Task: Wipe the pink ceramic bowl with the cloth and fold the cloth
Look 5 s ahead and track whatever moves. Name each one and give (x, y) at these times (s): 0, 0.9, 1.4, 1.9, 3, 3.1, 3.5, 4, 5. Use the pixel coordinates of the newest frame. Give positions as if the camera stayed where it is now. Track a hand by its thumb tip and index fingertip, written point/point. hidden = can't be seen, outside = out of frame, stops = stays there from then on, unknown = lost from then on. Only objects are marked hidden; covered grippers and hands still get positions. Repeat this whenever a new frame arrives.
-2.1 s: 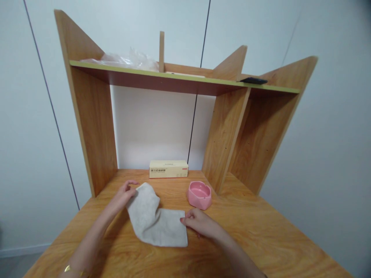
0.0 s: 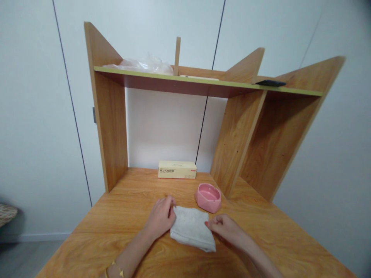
pink ceramic bowl: (209, 198) (209, 198) (209, 198) (209, 198) (209, 198) (209, 198) (209, 198) (209, 198) (189, 193)
light grey cloth: (192, 227) (225, 226) stops
left hand: (170, 212)/(175, 210) (166, 210)/(172, 204) (166, 213)/(175, 203) (165, 216)/(175, 203) (165, 216)/(175, 204) (165, 216)/(175, 203) (166, 216)/(175, 204) (166, 215)/(176, 203) (188, 253)/(192, 257)

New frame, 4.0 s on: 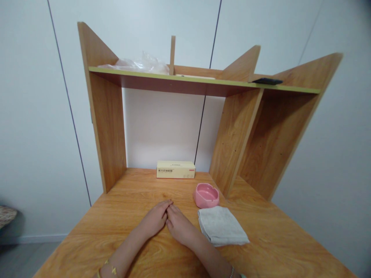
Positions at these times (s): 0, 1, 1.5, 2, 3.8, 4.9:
pink ceramic bowl: (206, 195) (187, 193) (134, 192) (136, 189) stops
left hand: (164, 215)/(174, 203) (186, 253)/(189, 258) unknown
right hand: (169, 223)/(160, 207) (197, 190)/(194, 193) (145, 189)/(144, 187) (152, 187)/(156, 177) (156, 188)/(157, 192) (187, 209)/(178, 198)

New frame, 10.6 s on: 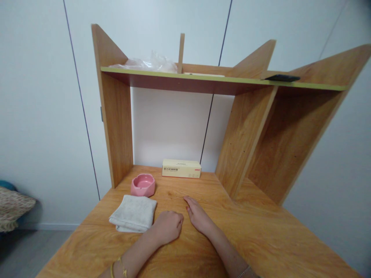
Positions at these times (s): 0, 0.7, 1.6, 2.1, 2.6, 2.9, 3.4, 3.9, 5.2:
pink ceramic bowl: (143, 185) (143, 185) (147, 185) (144, 186) (147, 184) (150, 183) (171, 197) (170, 200) (181, 205)
light grey cloth: (134, 213) (134, 213) (134, 213) (159, 208) (196, 203) (205, 194) (190, 166) (190, 196) (201, 197)
left hand: (178, 222)/(180, 229) (178, 222)/(179, 229) (144, 179)/(147, 182) (134, 185)/(133, 179) unknown
right hand: (189, 209)/(182, 198) (189, 209)/(182, 198) (153, 220)/(151, 210) (174, 208)/(172, 204) (207, 208)/(203, 203) (215, 177)/(214, 178) (198, 171)/(195, 172) (185, 191)/(184, 199) (189, 196)/(192, 182)

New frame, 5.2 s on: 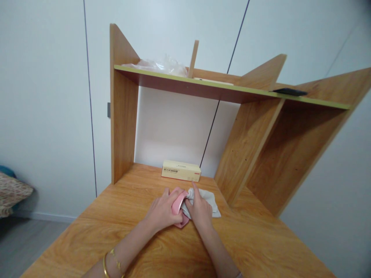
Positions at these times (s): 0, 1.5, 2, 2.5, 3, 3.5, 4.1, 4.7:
pink ceramic bowl: (180, 208) (179, 201) (179, 204) (178, 195) (178, 201) (180, 201) (177, 200) (179, 203)
light grey cloth: (201, 202) (202, 202) (201, 205) (195, 207) (198, 208) (201, 206) (199, 206) (203, 205)
left hand: (180, 215)/(187, 194) (182, 213)/(176, 188) (179, 213)/(176, 185) (176, 206)/(171, 181) (175, 211)/(175, 185) (180, 211)/(177, 186) (177, 209)/(174, 185) (178, 213)/(177, 187)

